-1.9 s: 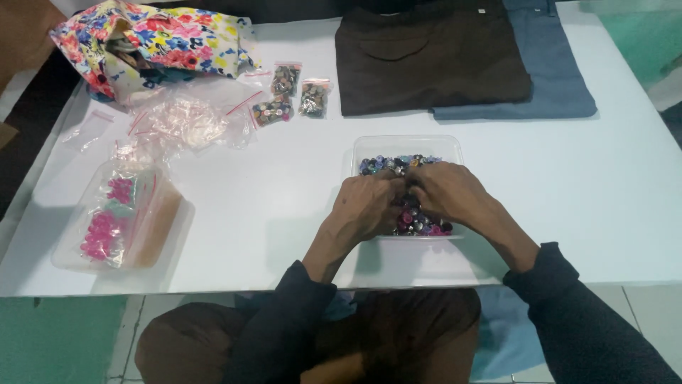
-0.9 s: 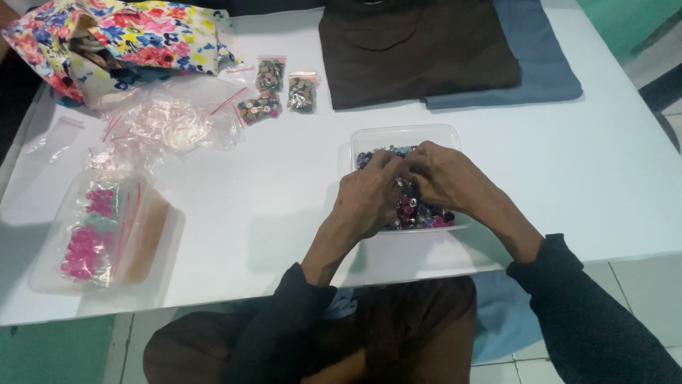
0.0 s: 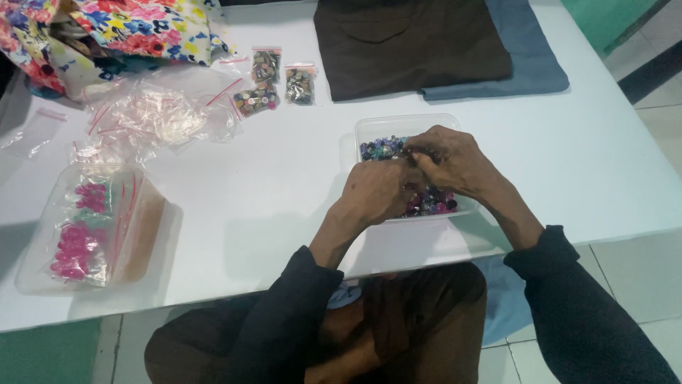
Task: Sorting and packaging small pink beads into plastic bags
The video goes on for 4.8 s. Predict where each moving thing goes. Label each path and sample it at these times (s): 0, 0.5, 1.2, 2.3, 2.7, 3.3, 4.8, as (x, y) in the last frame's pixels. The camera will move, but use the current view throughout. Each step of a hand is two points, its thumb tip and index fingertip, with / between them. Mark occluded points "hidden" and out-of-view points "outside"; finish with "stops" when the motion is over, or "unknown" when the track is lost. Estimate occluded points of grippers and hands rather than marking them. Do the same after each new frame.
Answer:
left hand: (412, 191)/(412, 188) (404, 192)/(409, 185) (403, 188)/(413, 168) (372, 175)/(379, 176) (378, 173)/(388, 168) (388, 179)/(393, 163) (398, 171)/(399, 162)
right hand: (414, 154)/(407, 143) (412, 152)/(406, 144) (433, 140)/(425, 133) (428, 159)/(413, 157) (433, 170)/(432, 175) (413, 169)/(409, 166) (409, 169)/(403, 156)

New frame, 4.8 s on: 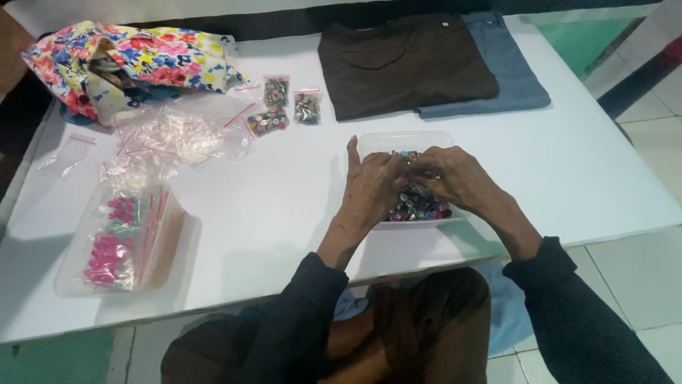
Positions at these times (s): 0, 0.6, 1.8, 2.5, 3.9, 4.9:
small bunch of pink beads: hidden (331, 181) (275, 202) stops
left hand: (402, 181)/(402, 173) (330, 188)/(322, 177) (261, 210)/(252, 189) (399, 201)/(405, 190) (405, 204)/(400, 191) (398, 181)/(402, 164)
right hand: (412, 179)/(405, 168) (344, 184)/(336, 176) (271, 212)/(274, 182) (431, 176)/(433, 183) (422, 156)/(412, 153) (416, 154)/(407, 151)

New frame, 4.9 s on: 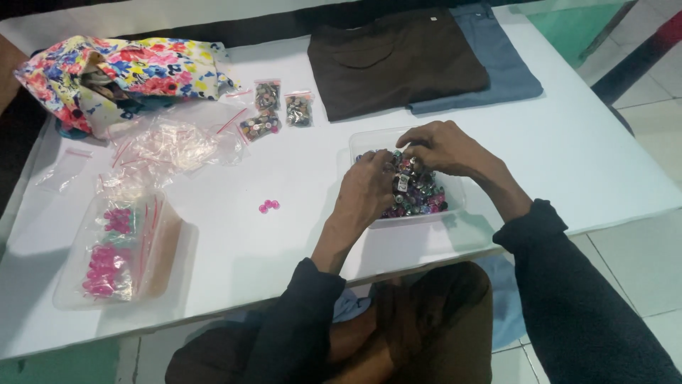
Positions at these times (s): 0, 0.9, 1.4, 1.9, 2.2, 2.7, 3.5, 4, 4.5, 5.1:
small bunch of pink beads: hidden hidden hidden hidden hidden hidden (406, 157) (335, 185) (269, 211) (275, 216)
left hand: (390, 179)/(394, 162) (399, 174)/(400, 160) (393, 168)/(397, 165) (394, 171)/(401, 168) (394, 170)/(400, 167) (394, 174)/(401, 170) (400, 164)/(402, 149) (389, 162)/(388, 153) (260, 221)/(256, 217) (265, 224)/(250, 204)
right hand: (407, 150)/(398, 149) (401, 167)/(392, 170) (408, 156)/(398, 156) (429, 155)/(430, 153) (416, 152)/(414, 153) (422, 156)/(425, 157) (405, 161)/(404, 150) (396, 163)/(391, 158) (272, 219)/(277, 210) (273, 226)/(274, 196)

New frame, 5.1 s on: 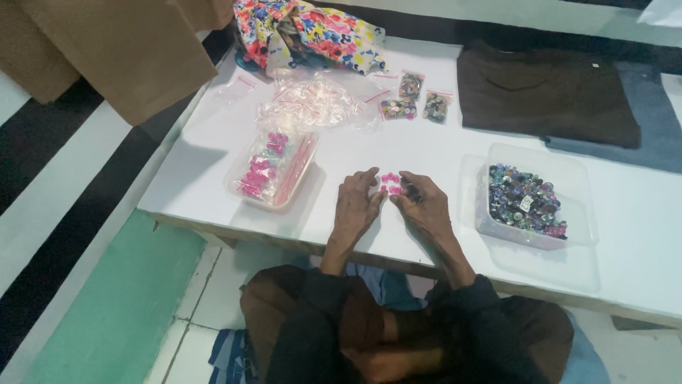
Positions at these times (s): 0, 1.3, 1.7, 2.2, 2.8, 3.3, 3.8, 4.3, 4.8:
few pink beads: hidden hidden hidden hidden hidden hidden hidden (436, 199) (396, 192)
left hand: (385, 192)/(378, 171) (382, 201)/(384, 176) (405, 197)/(401, 174) (537, 218)/(538, 224) (513, 205)/(523, 208) (547, 204)/(554, 187) (550, 192)/(560, 186) (425, 198)/(425, 189) (391, 201)/(389, 186)
right hand: (391, 197)/(401, 172) (394, 199)/(409, 173) (536, 204)/(533, 188) (554, 208)/(547, 199) (565, 214)/(555, 209) (552, 198)/(546, 199) (562, 195)/(546, 191) (434, 204)/(434, 191) (394, 202)/(397, 187)

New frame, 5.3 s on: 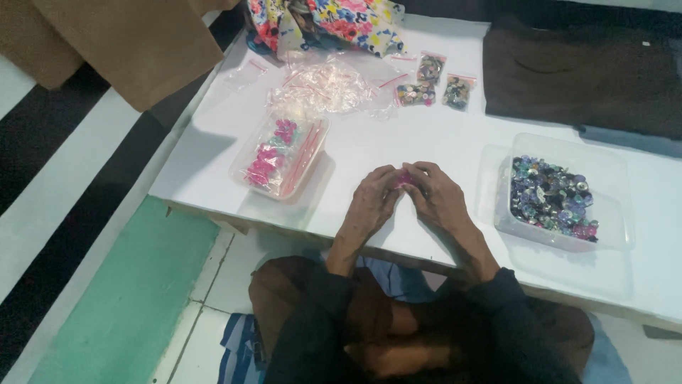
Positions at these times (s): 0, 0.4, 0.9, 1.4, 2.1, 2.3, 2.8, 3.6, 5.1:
small clear zip bag: hidden hidden (383, 109) (379, 105) (371, 112) (370, 107) (397, 99) (398, 146) (378, 134)
left hand: (401, 189)/(406, 175) (400, 192)/(404, 170) (391, 183)/(388, 167) (364, 158)/(370, 149) (366, 158)/(367, 142) (368, 155)/(359, 130) (369, 136)/(359, 127) (394, 163)/(394, 158) (393, 151)/(395, 154)
right hand: (404, 185)/(405, 168) (402, 186)/(407, 166) (409, 180)/(415, 162) (383, 128)/(380, 113) (386, 117)/(385, 119) (394, 110)/(383, 100) (412, 108)/(405, 99) (428, 134)/(418, 122) (393, 151)/(390, 150)

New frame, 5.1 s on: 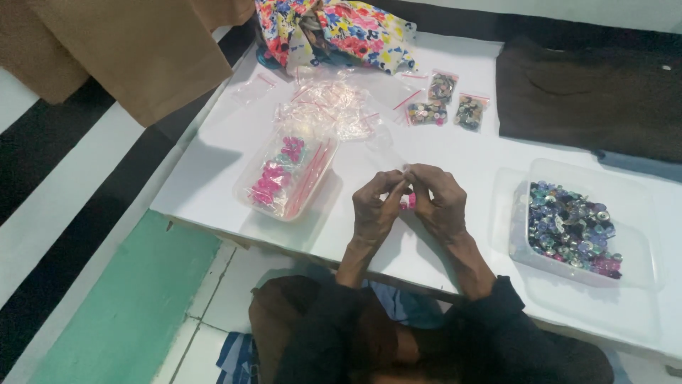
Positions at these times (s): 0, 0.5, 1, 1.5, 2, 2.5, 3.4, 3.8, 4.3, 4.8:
few pink beads: (427, 208) (427, 208) (427, 208) (427, 208) (427, 208) (427, 208) (431, 207) (405, 183) stops
small clear zip bag: (392, 160) (387, 158) (391, 157) (399, 163) (406, 177) (398, 168) (398, 184) stops
left hand: (407, 177)/(409, 180) (393, 182)/(396, 185) (400, 179)/(403, 174) (407, 180)/(411, 176) (397, 175)/(401, 176) (385, 173)/(395, 172) (387, 187)/(394, 182) (394, 178)/(398, 176) (396, 172)/(403, 173) (394, 164)/(399, 166)
right hand: (407, 176)/(404, 174) (418, 176)/(406, 174) (410, 175)/(407, 174) (410, 176)/(409, 176) (412, 181)/(408, 182) (436, 192)/(442, 178) (432, 206)/(434, 197) (406, 189)/(401, 179) (409, 182)/(403, 172) (415, 187)/(403, 173)

